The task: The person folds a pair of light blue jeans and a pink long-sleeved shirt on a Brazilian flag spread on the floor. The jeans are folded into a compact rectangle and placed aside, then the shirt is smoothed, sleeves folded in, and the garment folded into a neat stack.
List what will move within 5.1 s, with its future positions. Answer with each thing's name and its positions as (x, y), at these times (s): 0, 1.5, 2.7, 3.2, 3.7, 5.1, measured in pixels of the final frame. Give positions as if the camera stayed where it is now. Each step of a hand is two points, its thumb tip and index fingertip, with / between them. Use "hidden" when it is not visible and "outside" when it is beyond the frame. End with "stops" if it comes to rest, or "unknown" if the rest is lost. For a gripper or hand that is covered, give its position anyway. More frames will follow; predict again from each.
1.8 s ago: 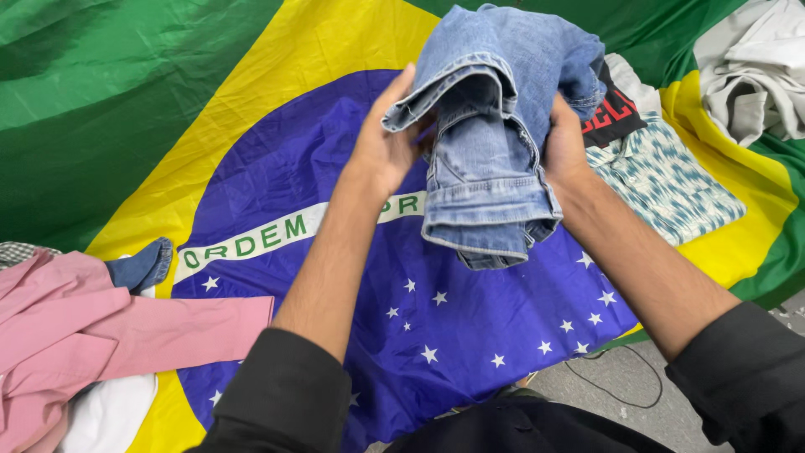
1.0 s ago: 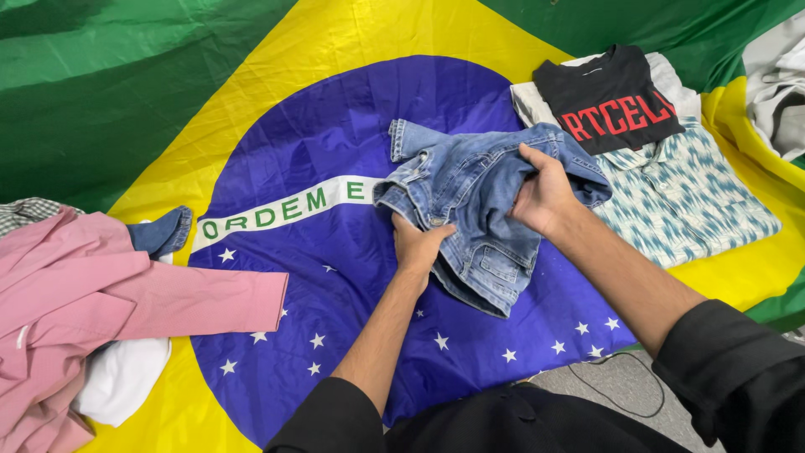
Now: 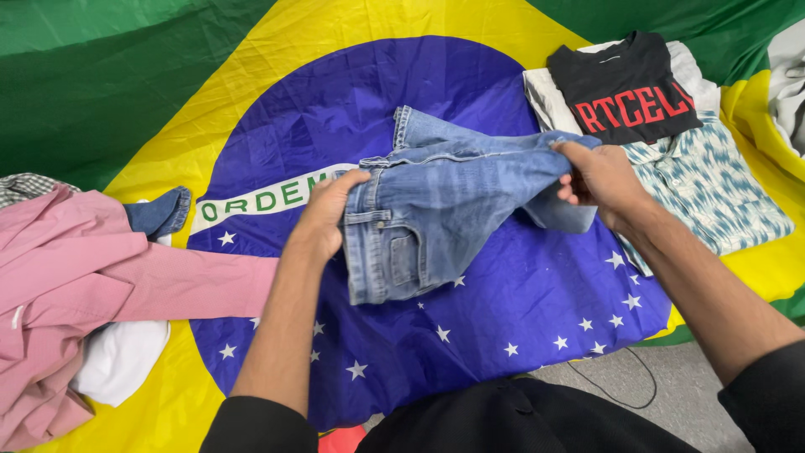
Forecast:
light blue jeans: (453, 201) (430, 238) (442, 225) (389, 212) (364, 232) (363, 252)
left hand: (364, 173)/(371, 178) (325, 212)/(313, 202) (343, 175)/(332, 178) (197, 216)/(208, 204) (168, 259)/(156, 258) (450, 251)/(419, 231)
right hand: (559, 148)/(558, 168) (519, 233)/(515, 240) (600, 177)/(591, 181) (626, 88)/(617, 65) (641, 60)/(639, 53) (539, 184)/(543, 199)

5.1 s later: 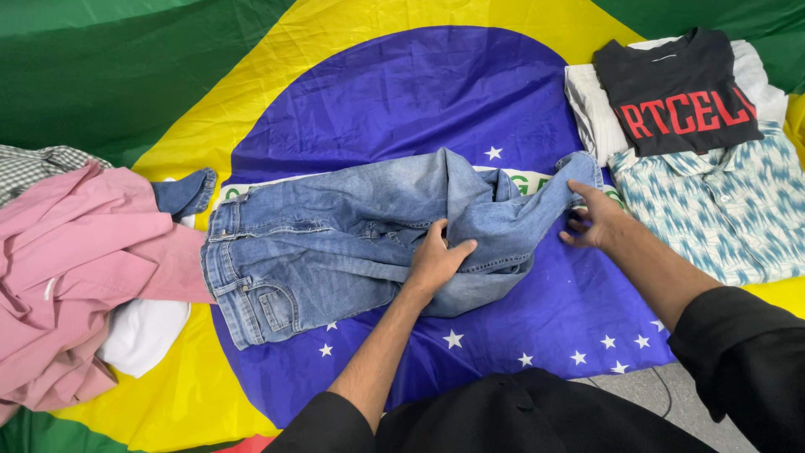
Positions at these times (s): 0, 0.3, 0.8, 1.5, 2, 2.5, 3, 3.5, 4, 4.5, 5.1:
light blue jeans: (384, 239) (386, 241) (387, 240) (384, 233) (411, 235) (418, 228) (402, 230) (403, 236) (401, 235) (362, 207) (370, 200)
left hand: (473, 244)/(442, 222) (479, 239)/(468, 222) (460, 168)/(466, 173) (455, 175)/(465, 173) (586, 177)/(594, 168) (370, 181)/(372, 174) (250, 202)/(225, 191) (305, 212)/(303, 192) (293, 229)/(296, 217) (281, 153)/(272, 133) (528, 258)/(491, 212)
right hand: (573, 180)/(575, 196) (566, 173)/(537, 189) (526, 158)/(530, 136) (555, 135)/(536, 133) (642, 136)/(624, 132) (793, 76)/(796, 83) (749, 136)/(761, 129) (572, 171)/(559, 165) (604, 147)/(607, 148) (561, 87)/(565, 74) (524, 202)/(520, 203)

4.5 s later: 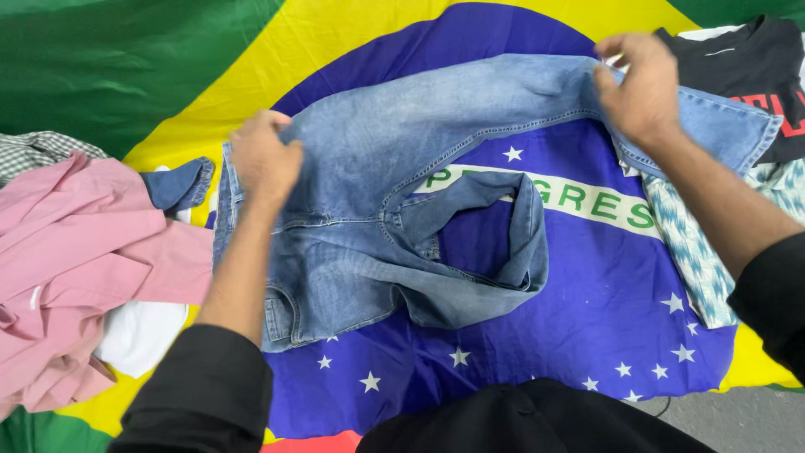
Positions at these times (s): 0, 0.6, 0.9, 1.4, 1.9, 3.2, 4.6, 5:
light blue jeans: (377, 201) (384, 192) (387, 192) (389, 187) (397, 184) (392, 182) (396, 186) (399, 202)
left hand: (294, 140)/(285, 118) (551, 264)/(513, 211) (533, 254)/(517, 238) (551, 196)/(553, 205) (580, 194)/(569, 186) (555, 194)/(544, 193) (533, 218)/(517, 191) (326, 270)/(283, 273)
right hand: (601, 79)/(607, 64) (550, 204)/(546, 205) (571, 206)/(566, 206) (584, 154)/(547, 165) (602, 140)/(597, 124) (625, 190)/(575, 213) outside (779, 190)/(752, 191)

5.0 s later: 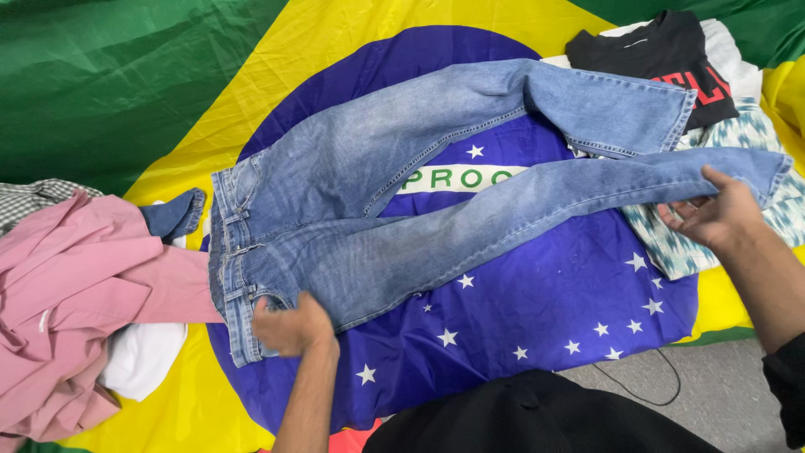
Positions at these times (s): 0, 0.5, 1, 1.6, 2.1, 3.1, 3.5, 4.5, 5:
light blue jeans: (371, 224) (355, 230) (353, 229) (355, 244) (351, 249) (360, 248) (347, 227) (433, 265) (442, 283)
left hand: (302, 295)/(261, 303) (232, 326)/(230, 329) (192, 316)/(185, 321) (227, 383)/(188, 423) (251, 223)/(247, 214) (279, 183)/(273, 175) (212, 144)/(201, 134) (196, 311)/(201, 305) (201, 366)/(206, 357)
right hand: (708, 168)/(688, 173) (731, 152)/(716, 144) (751, 186)/(738, 176) (676, 180)/(694, 183) (639, 134)/(672, 105) (632, 91)/(646, 84) (665, 18)/(674, 20) (726, 176)/(710, 185) (737, 265)/(720, 270)

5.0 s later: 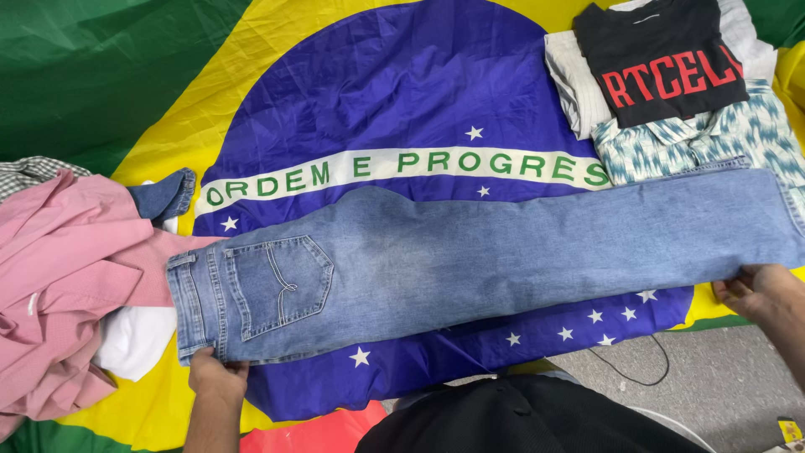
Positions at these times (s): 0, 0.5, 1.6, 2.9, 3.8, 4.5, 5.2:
light blue jeans: (447, 264) (449, 266) (400, 138) (390, 223) (382, 225) (382, 228) (391, 235)
left hand: (206, 346)/(211, 336) (242, 330)/(241, 341) (3, 191)/(8, 185) (218, 294)/(220, 302) (179, 300)/(187, 304) (335, 224)/(326, 206) (393, 170)/(393, 173)
right hand: (748, 254)/(730, 257) (758, 245)/(735, 267) outside/(799, 36) (686, 176)/(685, 183) (667, 185)/(665, 184) (681, 187)/(685, 188) (704, 191)/(713, 188)

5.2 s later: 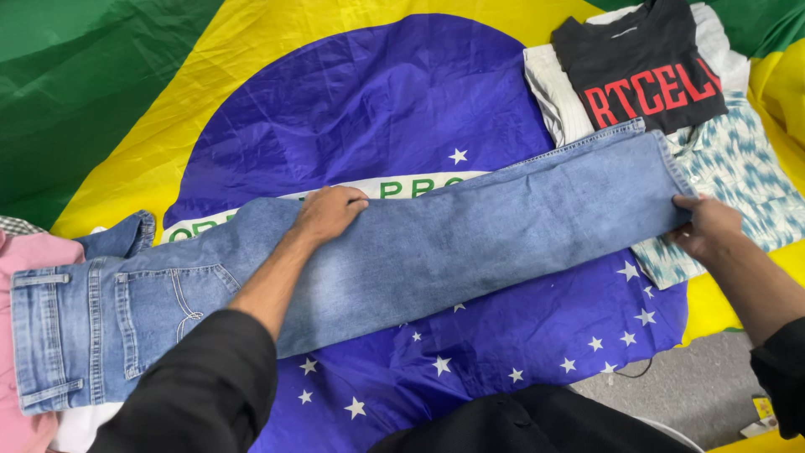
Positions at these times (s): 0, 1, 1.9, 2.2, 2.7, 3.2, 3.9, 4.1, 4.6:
light blue jeans: (371, 267) (359, 265) (312, 267) (306, 268) (302, 273) (301, 279) (312, 271) (298, 274) (246, 290)
left hand: (367, 202)/(368, 204) (437, 282)/(418, 248) (454, 203)/(452, 199) (429, 227)/(424, 221) (451, 261)/(422, 217) (461, 299)/(454, 256) (450, 277)/(430, 244) (461, 231)/(442, 212) (334, 221)/(338, 211)
right hand: (679, 198)/(686, 195) (646, 157)/(667, 160) (495, 217)/(500, 180) (483, 231)/(499, 181) (470, 229)/(481, 186) (453, 225)/(462, 185) (515, 203)/(516, 207) (498, 184)/(496, 186) (347, 286)/(343, 252)

